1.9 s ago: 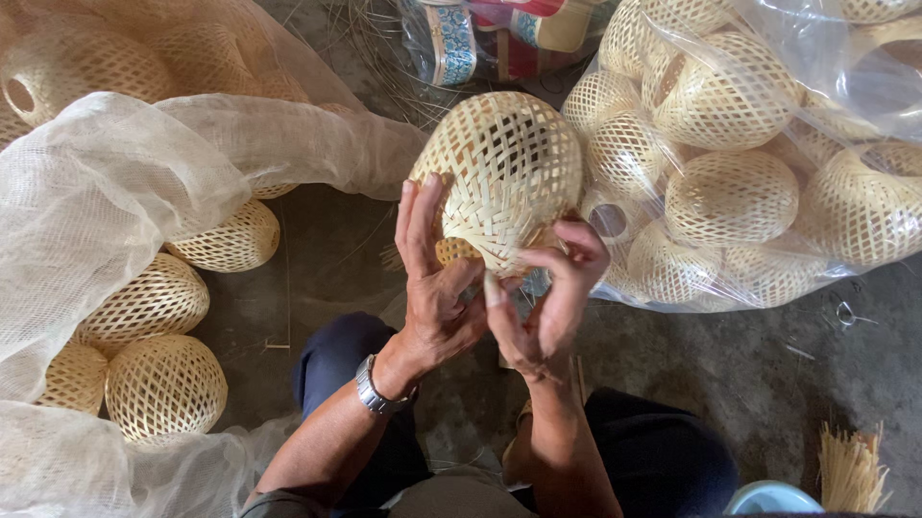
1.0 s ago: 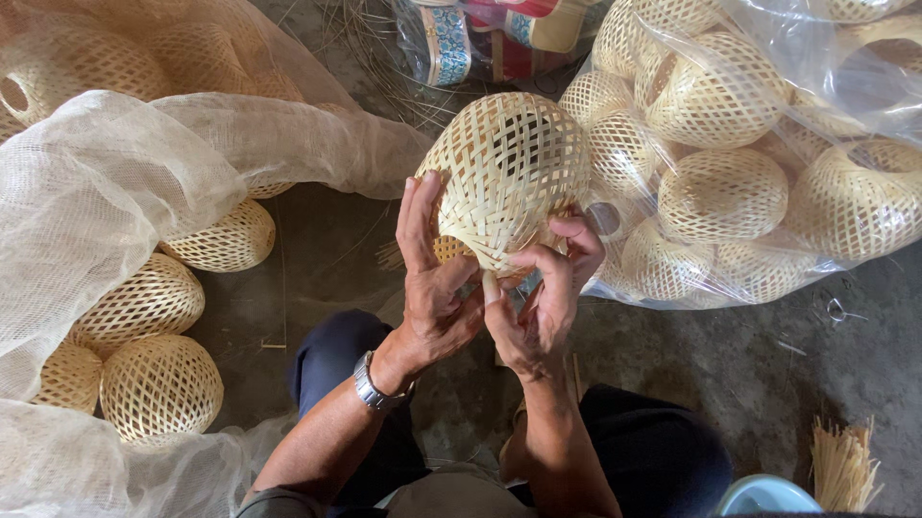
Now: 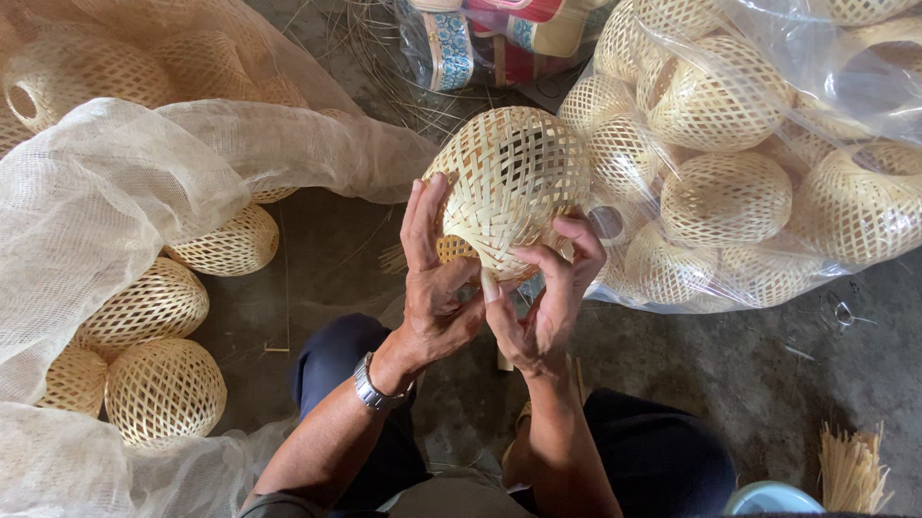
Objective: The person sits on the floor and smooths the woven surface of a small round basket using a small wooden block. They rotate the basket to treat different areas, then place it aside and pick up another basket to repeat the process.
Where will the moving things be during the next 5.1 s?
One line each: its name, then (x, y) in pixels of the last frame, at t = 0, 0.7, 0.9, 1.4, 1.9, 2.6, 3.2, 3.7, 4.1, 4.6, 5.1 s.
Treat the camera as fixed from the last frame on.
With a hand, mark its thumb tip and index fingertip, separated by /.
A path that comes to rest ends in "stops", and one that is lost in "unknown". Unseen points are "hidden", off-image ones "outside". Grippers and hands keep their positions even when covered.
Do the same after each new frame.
round woven bamboo basket: (509, 190) (502, 190) (504, 191) (490, 189) (487, 193) (489, 187) (492, 189) (491, 204) (507, 216) (507, 221) (519, 217)
left hand: (509, 281)/(494, 263) (510, 283)/(486, 274) (511, 287)/(484, 274) (508, 286)/(482, 282) (505, 289)/(478, 277) (502, 287)/(478, 285) (495, 286)/(475, 291) (500, 300)/(495, 269) (497, 293)/(491, 265) (520, 306)/(518, 261) (485, 271)/(485, 206)
right hand: (487, 276)/(522, 247) (485, 277)/(523, 247) (492, 275)/(524, 249) (493, 272)/(517, 246) (499, 282)/(513, 247) (501, 279)/(517, 244) (503, 280)/(523, 249) (508, 274)/(528, 242) (542, 270)/(579, 201) (568, 263)/(551, 229) (563, 278)/(587, 225)

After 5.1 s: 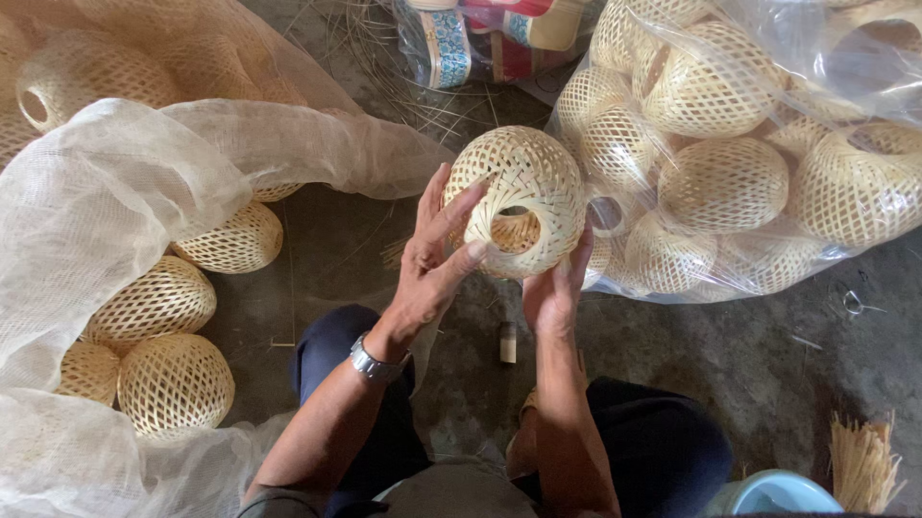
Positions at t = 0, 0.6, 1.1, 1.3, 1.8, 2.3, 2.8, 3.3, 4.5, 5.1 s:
round woven bamboo basket: (514, 200) (515, 202) (523, 204) (520, 202) (518, 199) (508, 194) (499, 187) (486, 184) (488, 190) (488, 181)
left hand: (480, 252)/(479, 189) (489, 251)/(453, 175) (487, 244)/(461, 173) (490, 254)/(446, 172) (482, 245)/(447, 177) (478, 247)/(434, 179) (474, 248)/(423, 171) (463, 244)/(407, 168) (463, 252)/(408, 175) (481, 246)/(409, 168)
right hand: (560, 260)/(585, 208) (553, 274)/(584, 212) (557, 278)/(588, 215) (545, 284)/(592, 217) (500, 280)/(543, 248) (491, 273)/(534, 247) (488, 282)/(540, 233) (486, 277)/(529, 235) (479, 274)/(528, 231) (480, 269)/(534, 237)

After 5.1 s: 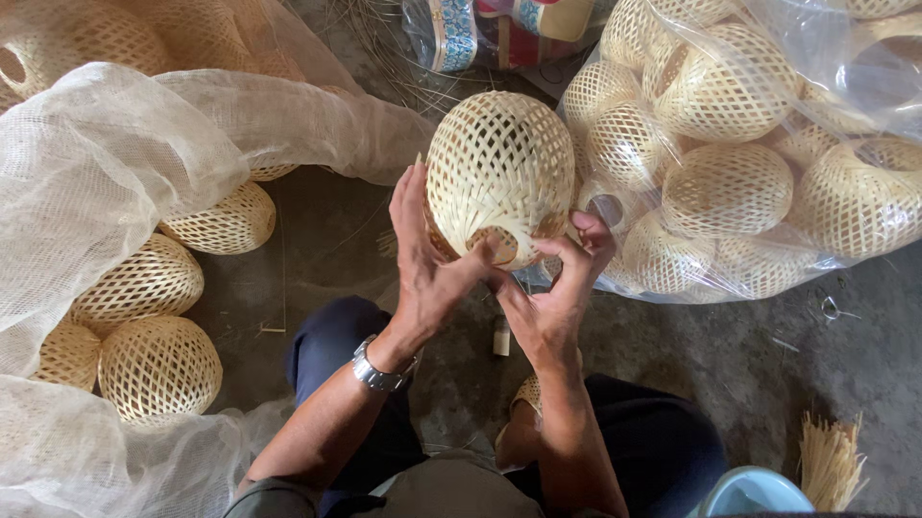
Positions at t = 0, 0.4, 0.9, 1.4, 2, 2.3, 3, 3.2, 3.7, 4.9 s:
left hand: (487, 245)/(419, 160) (471, 248)/(423, 158) (495, 246)/(415, 157) (483, 247)/(421, 157) (477, 247)/(420, 162) (490, 243)/(430, 164) (478, 244)/(416, 158) (466, 250)/(415, 159) stops
right hand: (485, 268)/(545, 240) (491, 270)/(538, 228) (487, 259)/(550, 238) (482, 265)/(539, 228) (487, 262)/(560, 227) (495, 266)/(550, 225) (476, 266)/(535, 238) (475, 271)/(533, 235) (490, 268)/(531, 231) (470, 268)/(525, 236)

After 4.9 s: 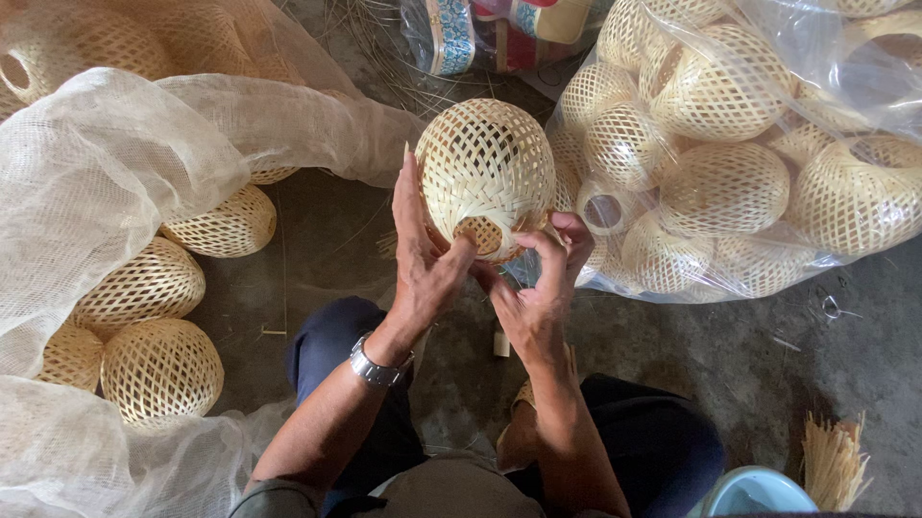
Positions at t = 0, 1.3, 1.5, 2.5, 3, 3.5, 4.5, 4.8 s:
round woven bamboo basket: (486, 178) (483, 169) (489, 164) (497, 171) (498, 170) (495, 170) (514, 171) (511, 177)
left hand: (461, 242)/(405, 150) (461, 240)/(398, 154) (476, 245)/(408, 162) (477, 235)/(421, 158) (483, 236)/(421, 164) (474, 232)/(420, 160) (480, 230)/(434, 157) (497, 246)/(444, 163)
right hand: (469, 266)/(523, 232) (476, 261)/(536, 224) (475, 253)/(537, 219) (490, 253)/(547, 215) (492, 253)/(543, 224) (505, 256)/(538, 226) (499, 264)/(565, 227) (510, 262)/(571, 228)

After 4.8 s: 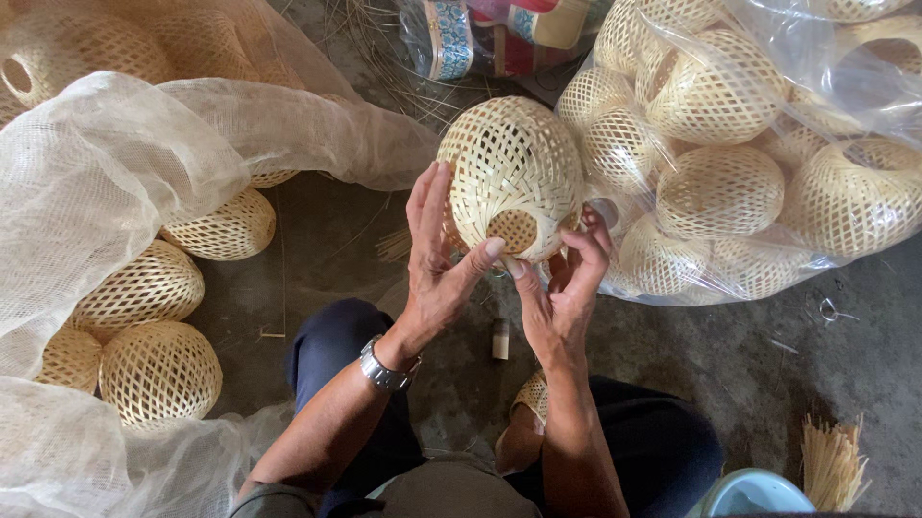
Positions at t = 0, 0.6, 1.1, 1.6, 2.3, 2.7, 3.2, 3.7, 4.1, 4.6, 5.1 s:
round woven bamboo basket: (510, 178) (506, 175) (497, 199) (509, 253) (462, 320) (460, 328) (460, 322) stops
small wooden block: (500, 341) (500, 341) (500, 341) (500, 341) hidden hidden hidden (493, 330) (490, 333) (517, 312) (496, 310)
left hand: (496, 247)/(443, 166) (488, 245)/(446, 169) (461, 214)/(447, 166) (499, 275)/(475, 228) (468, 338)/(439, 302) (447, 313)/(436, 289) (459, 311)/(445, 287) (467, 343)/(446, 293) (468, 345)/(450, 290) stops
right hand: (509, 263)/(569, 229) (510, 263)/(559, 235) (542, 246)/(552, 209) (546, 276)/(554, 245) (488, 305)/(489, 296) (485, 313)/(489, 299) (479, 309)/(491, 302) (513, 313)/(499, 331) (472, 335)/(487, 328) (515, 329)/(514, 321) (503, 329)/(505, 312)

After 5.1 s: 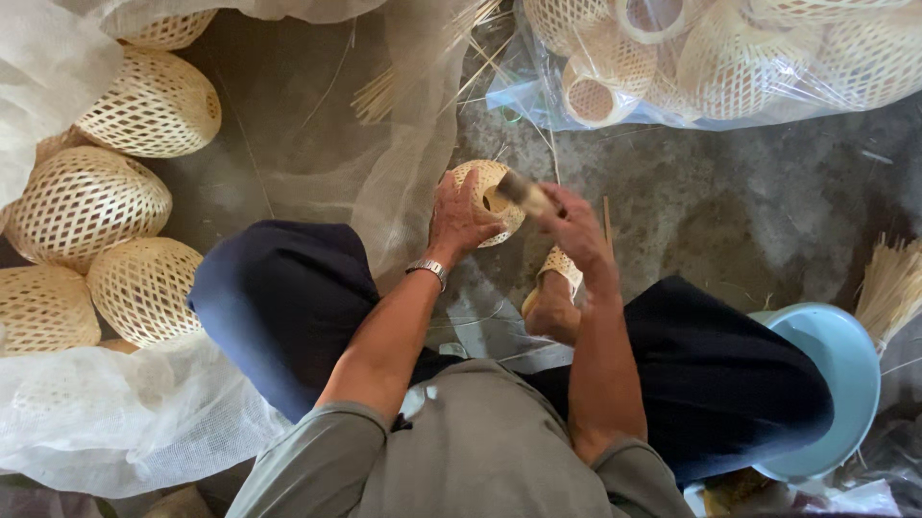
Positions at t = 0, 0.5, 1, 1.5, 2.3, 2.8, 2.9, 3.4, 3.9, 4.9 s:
small wooden block: (524, 194) (499, 201) (494, 196) (494, 196) (530, 234) (513, 265) stops
left hand: (502, 232)/(472, 170) (499, 228)/(475, 167) (504, 227)/(472, 167) (503, 223)/(469, 165) (481, 194)/(454, 164) (475, 200)/(448, 174) (474, 195)/(446, 176) (476, 196)/(441, 172) (472, 199)/(437, 171) (474, 216)/(440, 170)
right hand: (535, 214)/(536, 191) (506, 214)/(514, 200) (507, 197)/(495, 170) (495, 211)/(488, 182) (528, 235)/(532, 234) (497, 190)/(513, 179) (496, 197)/(512, 189) (488, 192)/(508, 179) (482, 193)/(513, 181) (491, 207)/(520, 184)

